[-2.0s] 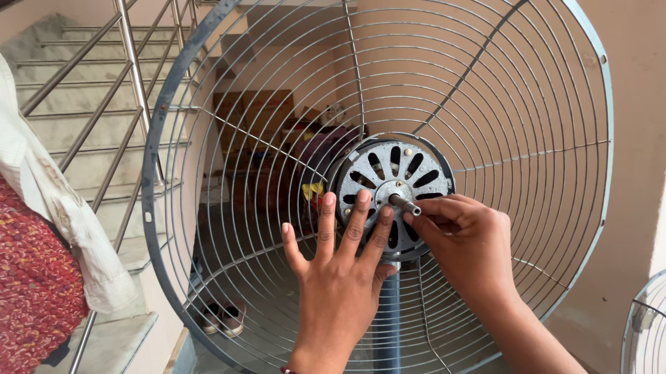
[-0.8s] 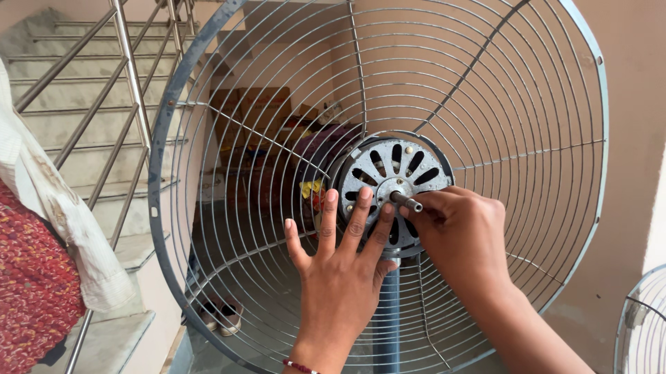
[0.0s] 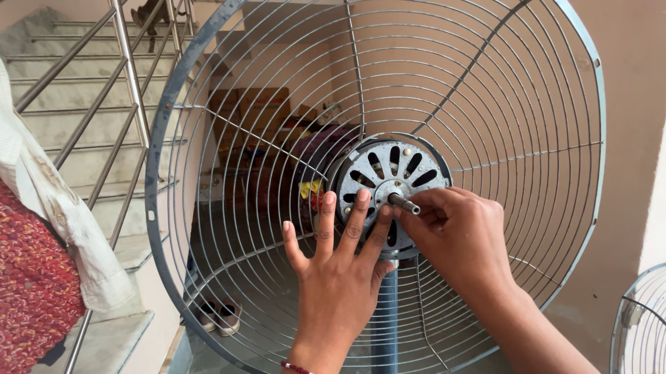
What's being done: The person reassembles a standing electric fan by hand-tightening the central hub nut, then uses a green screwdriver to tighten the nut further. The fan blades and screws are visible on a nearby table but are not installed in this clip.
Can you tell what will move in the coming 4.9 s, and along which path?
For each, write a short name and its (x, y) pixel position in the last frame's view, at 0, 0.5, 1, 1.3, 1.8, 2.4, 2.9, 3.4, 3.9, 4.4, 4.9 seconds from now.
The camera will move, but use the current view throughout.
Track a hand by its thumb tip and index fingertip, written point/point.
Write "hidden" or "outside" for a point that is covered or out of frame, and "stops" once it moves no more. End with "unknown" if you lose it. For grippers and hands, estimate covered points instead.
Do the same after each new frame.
right hand: (405, 214)/(416, 201) (406, 214)/(412, 202) (406, 214)/(412, 212) (409, 212)/(410, 199) (409, 215)/(410, 196) (404, 217)/(415, 203) (408, 215)/(410, 197) (401, 212)/(415, 183) (410, 211)/(418, 181) (407, 215)/(422, 184) (405, 212)/(412, 174)

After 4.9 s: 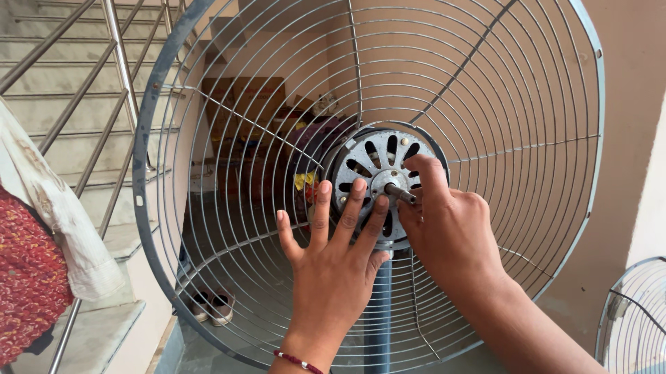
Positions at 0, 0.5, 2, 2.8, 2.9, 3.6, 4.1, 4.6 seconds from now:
right hand: (403, 204)/(411, 165) (403, 207)/(415, 185) (402, 207)/(407, 198) stops

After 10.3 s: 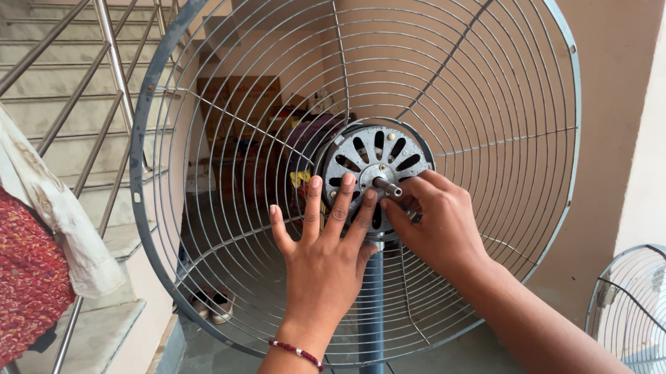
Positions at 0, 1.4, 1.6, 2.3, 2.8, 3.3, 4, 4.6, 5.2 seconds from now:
right hand: (389, 206)/(398, 193) (386, 196)/(393, 185) (386, 194)/(390, 192) (390, 196)/(397, 190) (388, 193)/(396, 185) (393, 196)/(404, 152) (385, 194)/(402, 151) stops

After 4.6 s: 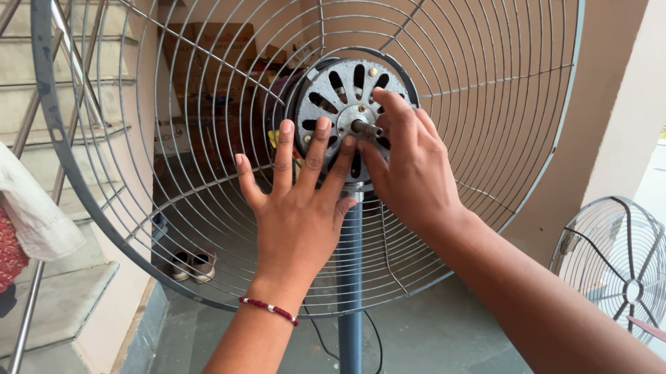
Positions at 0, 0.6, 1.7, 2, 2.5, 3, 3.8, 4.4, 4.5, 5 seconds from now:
left hand: (355, 199)/(353, 144) (355, 200)/(353, 147) (373, 216)/(352, 154) (410, 232)/(376, 178) (459, 261)/(431, 205) (583, 298)/(555, 268) outside outside outside outside
right hand: (367, 144)/(383, 93) (369, 138)/(385, 88) (431, 169)/(430, 157) (478, 211)/(468, 190) (525, 242)/(519, 203) outside outside outside outside outside

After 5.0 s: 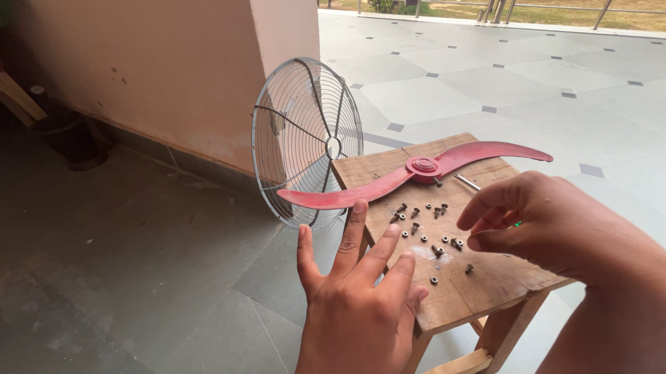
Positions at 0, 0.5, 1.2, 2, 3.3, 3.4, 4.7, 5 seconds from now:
small dark screw: (456, 244) (455, 240) (477, 230) (463, 246) (463, 246) (463, 246) (463, 246) hidden
left hand: (423, 295)/(411, 265) (428, 294)/(415, 264) (426, 289)/(414, 263) (419, 283)/(417, 257) (416, 280)/(416, 257) (415, 279)/(416, 257) (411, 275)/(413, 255) (410, 278)/(415, 251)
right hand: (468, 241)/(466, 232) (453, 246)/(455, 247) (486, 228)/(462, 193) (416, 221)/(433, 223) (439, 217)/(444, 221) (434, 213)/(447, 216) (465, 268)/(450, 232) (464, 269)/(446, 227)

